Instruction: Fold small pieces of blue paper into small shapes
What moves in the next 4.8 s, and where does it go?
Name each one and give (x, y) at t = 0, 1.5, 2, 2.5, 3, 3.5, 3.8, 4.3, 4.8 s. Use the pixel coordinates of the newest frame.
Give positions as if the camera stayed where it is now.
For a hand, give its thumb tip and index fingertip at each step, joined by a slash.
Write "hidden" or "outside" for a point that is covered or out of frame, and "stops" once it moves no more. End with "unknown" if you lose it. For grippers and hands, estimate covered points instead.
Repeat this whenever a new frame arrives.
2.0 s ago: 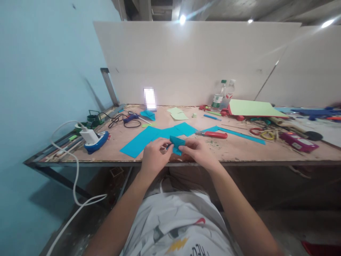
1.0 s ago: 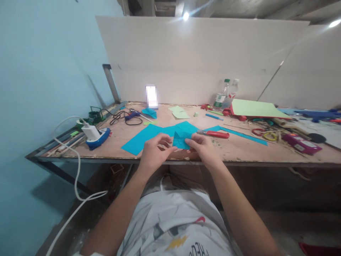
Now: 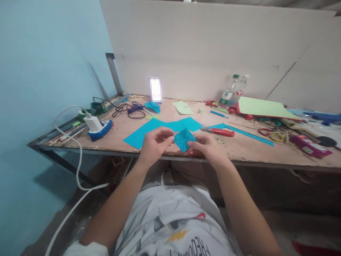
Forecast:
small folded blue paper: (184, 140) (182, 142) (183, 144) (182, 144) (182, 144) (178, 142) stops
left hand: (176, 137)/(174, 135) (179, 137)/(174, 140) (183, 140)/(178, 138) (181, 137)/(173, 135) (185, 138)/(179, 137) (182, 136)/(175, 138) (182, 136)/(176, 139) (182, 137)/(176, 140) (177, 136)/(171, 140)
right hand: (185, 144)/(185, 146) (185, 141)/(187, 144) (185, 140)/(187, 145) (185, 141)/(187, 146) (185, 139)/(185, 143) (184, 142)/(184, 142) (182, 143)/(182, 145) (185, 144)/(186, 148) (193, 139)/(195, 142)

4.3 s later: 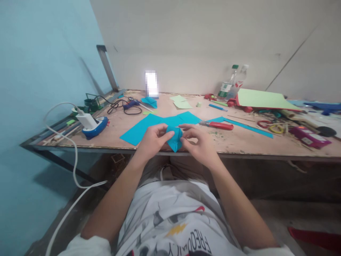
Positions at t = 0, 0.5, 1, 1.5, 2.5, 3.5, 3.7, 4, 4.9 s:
small folded blue paper: (175, 138) (177, 137) (177, 137) (181, 132) (170, 111) (170, 107) stops
left hand: (179, 132)/(173, 135) (174, 131)/(168, 135) (175, 129)/(171, 131) (182, 122)/(179, 129) (162, 54)/(163, 72) (168, 101)/(164, 110) (168, 101)/(165, 109) (169, 100)/(165, 108) (167, 102)/(165, 108)
right hand: (182, 139)/(183, 143) (191, 133)/(192, 136) (192, 131)/(193, 135) (189, 131)/(184, 124) (171, 105)/(171, 112) (174, 101)/(174, 108) stops

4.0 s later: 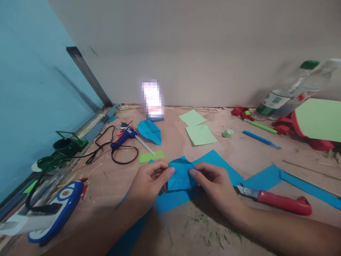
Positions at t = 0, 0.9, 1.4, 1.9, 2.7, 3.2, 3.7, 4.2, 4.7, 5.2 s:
small folded blue paper: (181, 176) (181, 173) (181, 177) (178, 174) (181, 169) (180, 167) (178, 177) (180, 180) (178, 180) (179, 185)
left hand: (178, 168)/(171, 179) (174, 166)/(170, 170) (175, 175)/(169, 173) (166, 171)/(170, 169) (171, 171)/(166, 157) (169, 166)/(171, 159) (170, 161)/(174, 165) (175, 174)/(180, 171) (177, 178)/(181, 169) (180, 181)/(179, 190)
right hand: (187, 168)/(189, 178) (188, 167)/(187, 174) (186, 175)/(188, 179) (185, 171)/(188, 176) (186, 163)/(187, 168) (188, 158)/(189, 163) (182, 170)/(183, 176) (181, 171)/(181, 179) (178, 174)/(180, 182) (179, 175)/(180, 184)

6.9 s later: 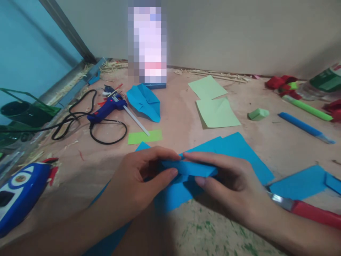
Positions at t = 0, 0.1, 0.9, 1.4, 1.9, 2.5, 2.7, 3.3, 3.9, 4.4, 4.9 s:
small folded blue paper: (188, 171) (187, 171) (185, 176) (185, 179) (185, 180) (187, 181) (186, 182) (185, 186) (183, 175) (180, 172) (184, 176)
left hand: (178, 170)/(181, 161) (176, 170)/(181, 160) (178, 168)/(180, 175) (181, 171)/(181, 182) (180, 167)/(179, 180) (182, 175)/(182, 181) (182, 174)/(180, 184) (181, 180)/(181, 192) (171, 160)/(168, 176) (164, 153)/(162, 168) (179, 166)/(176, 175)
right hand: (192, 176)/(181, 158) (188, 180)/(181, 152) (189, 167)/(189, 178) (185, 173)/(187, 184) (190, 169)/(192, 182) (186, 171)/(188, 181) (184, 174)/(186, 183) (183, 181)/(186, 186) (196, 162)/(198, 175) (196, 162)/(194, 170) (191, 170)/(193, 175)

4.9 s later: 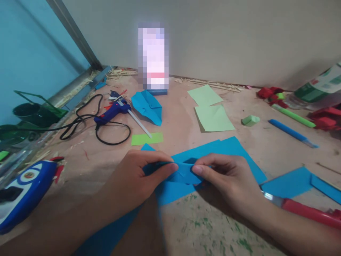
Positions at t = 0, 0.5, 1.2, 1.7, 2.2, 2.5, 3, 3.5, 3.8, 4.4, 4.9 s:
small folded blue paper: (184, 174) (184, 176) (184, 178) (185, 175) (190, 169) (186, 169) (183, 173) stops
left hand: (179, 164)/(177, 173) (177, 167)/(174, 181) (177, 162)/(178, 168) (176, 171)/(180, 167) (176, 174)/(184, 171) (169, 157)/(173, 164) (175, 164)/(180, 169) (178, 172)/(184, 166) (176, 172)/(184, 163) (173, 170)/(181, 169) (175, 169)/(181, 168)
right hand: (190, 167)/(192, 173) (188, 166)/(193, 177) (185, 179)/(194, 191) (186, 184)/(190, 192) (188, 177)/(188, 190) (187, 177)/(186, 188) (188, 169)/(184, 170) (184, 175)/(182, 172) (184, 172)/(181, 172) (180, 175)/(181, 175) (189, 167)/(186, 165)

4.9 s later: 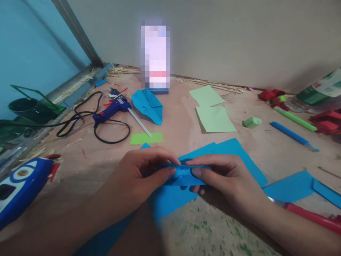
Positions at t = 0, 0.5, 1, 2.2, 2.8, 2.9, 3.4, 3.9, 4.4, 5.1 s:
small folded blue paper: (183, 176) (184, 169) (184, 176) (184, 177) (183, 182) (183, 182) (183, 182) (182, 169) (184, 168) (182, 173)
left hand: (175, 169)/(181, 170) (178, 166)/(183, 168) (177, 169)/(179, 176) (177, 167)/(178, 175) (182, 178)/(184, 183) (181, 176)/(183, 185) (179, 171)/(180, 182) (169, 156)/(168, 170) (171, 162)/(175, 156) (179, 170)/(176, 171)
right hand: (190, 168)/(186, 166) (203, 161)/(191, 162) (189, 164)/(187, 171) (190, 169)/(190, 179) (182, 176)/(183, 185) (182, 176)/(183, 186) (184, 174)/(186, 182) (197, 162)/(196, 172) (202, 155)/(201, 169) (177, 187)/(189, 188)

